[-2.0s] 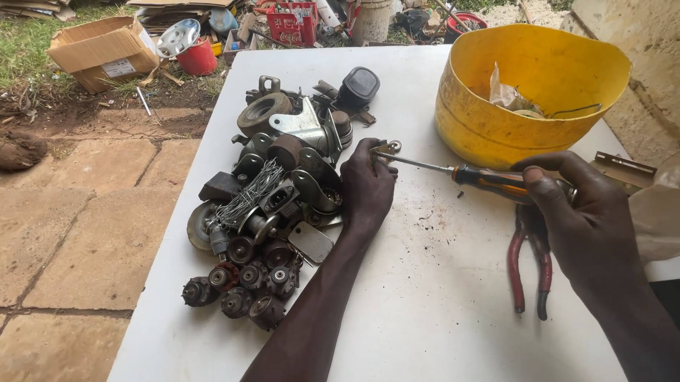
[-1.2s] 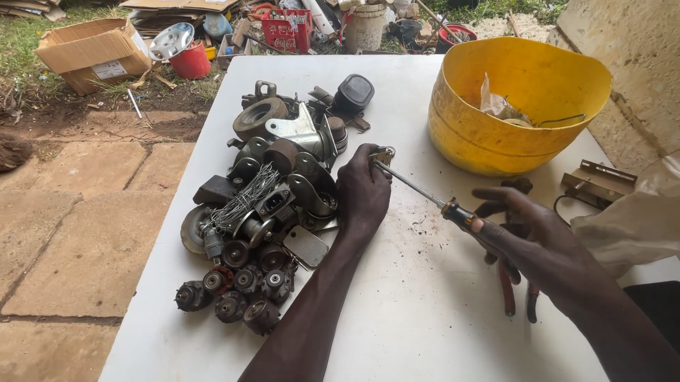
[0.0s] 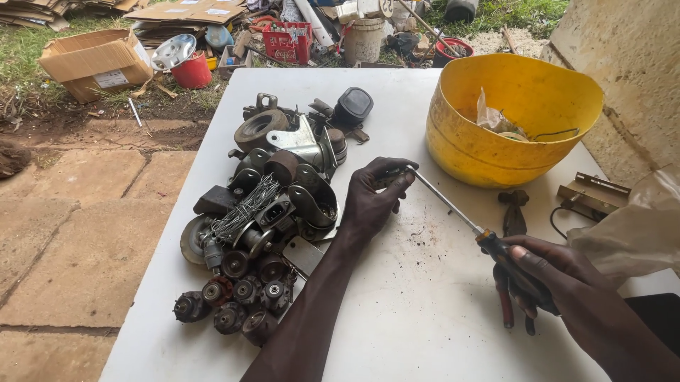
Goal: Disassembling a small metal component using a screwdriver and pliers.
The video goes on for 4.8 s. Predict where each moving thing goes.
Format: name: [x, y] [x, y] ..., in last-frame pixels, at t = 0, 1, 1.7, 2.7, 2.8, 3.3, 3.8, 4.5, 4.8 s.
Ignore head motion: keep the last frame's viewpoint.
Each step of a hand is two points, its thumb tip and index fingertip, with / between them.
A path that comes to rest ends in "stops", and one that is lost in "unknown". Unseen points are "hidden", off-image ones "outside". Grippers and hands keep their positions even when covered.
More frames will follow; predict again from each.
black and orange screwdriver: [487, 240] [483, 193] [469, 190] [485, 260] [478, 269] [471, 267] [464, 263] [452, 253] [458, 257]
small metal lock body: [390, 175] [423, 211] [412, 199] [395, 184] [395, 182] [397, 182] [401, 182] [394, 177] [396, 179]
tiny dark screw: hidden [472, 217] [450, 210] [463, 211] stops
left hand: [414, 176]/[416, 168] [452, 215]/[454, 214] [436, 194]/[435, 184] [396, 187]/[407, 165] [397, 184]/[406, 166] [396, 188]/[408, 168] [398, 176]/[411, 172] [388, 172]/[403, 165] [391, 174]/[406, 170]
right hand: [509, 251]/[474, 253] [469, 216]/[479, 218] [456, 202]/[463, 201] [495, 297]/[493, 262] [489, 305]/[478, 276] [487, 295]/[471, 267] [476, 286]/[460, 269] [462, 271]/[443, 272] [466, 266]/[446, 262]

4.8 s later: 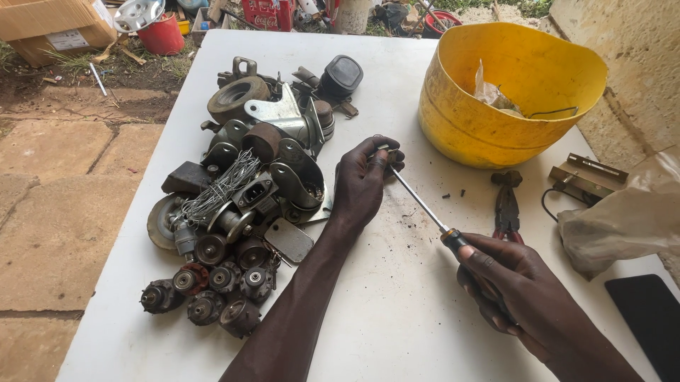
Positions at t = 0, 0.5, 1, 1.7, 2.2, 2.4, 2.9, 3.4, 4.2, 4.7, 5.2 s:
black and orange screwdriver: [453, 240] [447, 214] [473, 206] [474, 183] [471, 186] [473, 184] [478, 188] [478, 194] [495, 202] [433, 255] [436, 255]
small metal lock body: [388, 157] [383, 157] [379, 154] [375, 152] [374, 153] [375, 153] [376, 153] [377, 153] [376, 154] [371, 151] [433, 161]
brass lock cover plate: [388, 156] [383, 156] [379, 153] [375, 151] [374, 152] [375, 152] [376, 152] [377, 153] [376, 153] [371, 150] [438, 160]
left hand: [383, 151]/[399, 147] [381, 150]/[395, 147] [371, 146]/[385, 141] [367, 145]/[380, 140] [366, 146]/[381, 141] [368, 146]/[381, 141] [369, 147]/[382, 141] [369, 146]/[382, 141] [366, 146]/[380, 140] [366, 145]/[377, 134] [409, 175]/[442, 139]
right hand: [461, 250]/[439, 245] [468, 244]/[453, 212] [519, 216]/[497, 203] [508, 208]/[535, 181] [497, 220]/[506, 186] [529, 176]/[543, 136] [524, 190]/[520, 184] [508, 223]/[505, 189] [536, 220]/[538, 194] [456, 305]/[452, 264] [460, 161]/[424, 156]

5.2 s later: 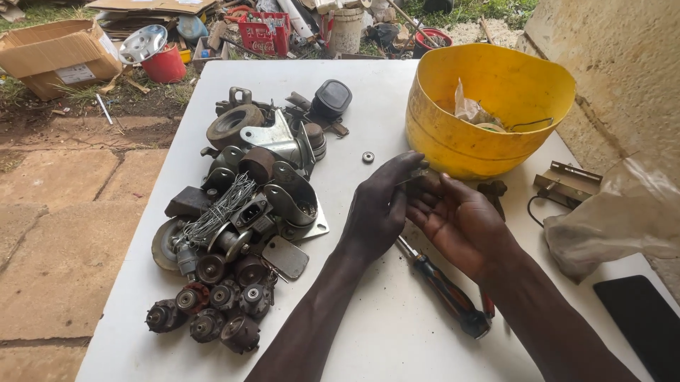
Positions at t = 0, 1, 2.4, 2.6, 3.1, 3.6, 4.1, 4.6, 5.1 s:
small metal lock body: [418, 175] [389, 174] [409, 182] [383, 189] [388, 194] [393, 211] [397, 209] [406, 217] [407, 219]
brass lock cover plate: [419, 174] [389, 174] [443, 175] [430, 181] [404, 188] stops
left hand: [396, 188]/[424, 155] [384, 188]/[394, 153] [398, 174]/[411, 153] [385, 216]/[388, 165] [380, 212]/[387, 175] [380, 197]/[401, 181] [389, 220]/[397, 188] [395, 219]/[407, 198] [398, 218]/[411, 208]
right hand: [444, 173]/[411, 170] [453, 197]/[450, 187] [427, 190]/[451, 145] [422, 198]/[437, 149] [417, 203]/[414, 160] [408, 219]/[397, 192] [415, 210]/[401, 186] [409, 217]/[400, 200] [412, 215]/[408, 206]

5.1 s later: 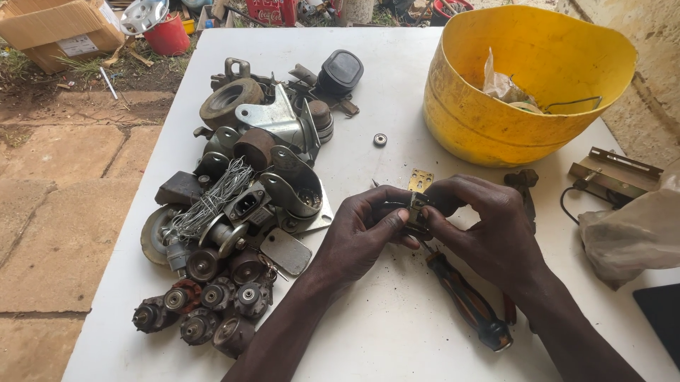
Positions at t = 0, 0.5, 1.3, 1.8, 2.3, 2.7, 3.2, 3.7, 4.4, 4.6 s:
small metal lock body: [419, 213] [414, 213] [405, 211] [404, 212] [405, 213] [405, 209] [406, 208] [402, 203] [412, 187] [410, 192]
left hand: [409, 211]/[423, 200] [413, 214]/[419, 210] [404, 202]/[410, 203] [403, 199]/[407, 202] [404, 199]/[408, 202] [403, 198]/[408, 199] [401, 195]/[411, 194] [382, 208]/[401, 176] [410, 206]/[404, 169] [416, 214]/[408, 163]
right hand: [425, 209]/[421, 199] [418, 214]/[417, 207] [410, 223]/[401, 196] [411, 231]/[397, 194] [412, 232]/[397, 190] [413, 222]/[394, 183] [415, 222]/[399, 178] [422, 210]/[404, 177] [424, 206]/[424, 178] [425, 207]/[420, 182]

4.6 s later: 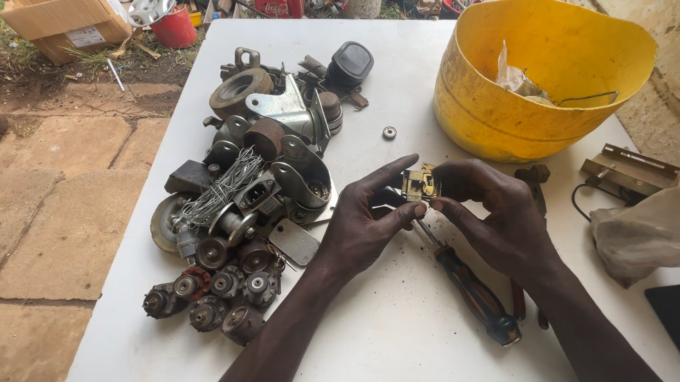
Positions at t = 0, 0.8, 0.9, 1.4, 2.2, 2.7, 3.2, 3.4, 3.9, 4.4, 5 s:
left hand: [425, 207]/[418, 156] [423, 203]/[420, 154] [422, 203]/[419, 152] [426, 209]/[426, 163] [420, 193]/[427, 163] [418, 193]/[427, 165] [430, 203]/[429, 156] [424, 202]/[429, 165] [424, 202]/[427, 165] [423, 204]/[430, 165] [423, 210]/[436, 169]
right hand: [435, 201]/[430, 175] [437, 205]/[428, 174] [442, 202]/[432, 171] [442, 202]/[431, 172] [442, 201]/[435, 168] [432, 202]/[430, 167] [438, 201]/[444, 166] [434, 209]/[439, 174] [432, 207]/[436, 172] [437, 210]/[435, 181] [439, 218]/[444, 195]

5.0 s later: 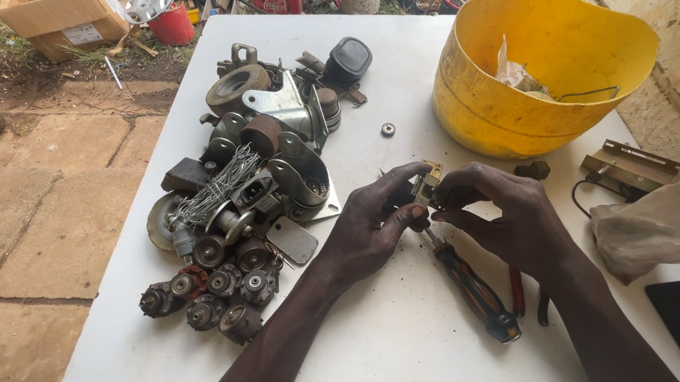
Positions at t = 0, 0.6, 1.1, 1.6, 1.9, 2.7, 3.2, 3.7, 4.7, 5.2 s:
small brass lock lever: hidden hidden hidden [432, 219] [440, 217] [446, 192] [445, 192] [446, 187] [447, 189] [458, 184]
left hand: [421, 207]/[434, 166] [421, 206]/[433, 164] [422, 205]/[437, 166] [420, 202]/[428, 171] [409, 196]/[411, 163] [410, 193]/[412, 160] [418, 200]/[423, 167] stops
right hand: [437, 216]/[441, 192] [436, 215]/[441, 188] [436, 218]/[444, 193] [435, 212]/[440, 196] [453, 194]/[449, 195] [453, 200]/[448, 196] [452, 187]/[445, 185] [451, 182]/[444, 177] [454, 183]/[451, 183] [467, 175]/[464, 175]

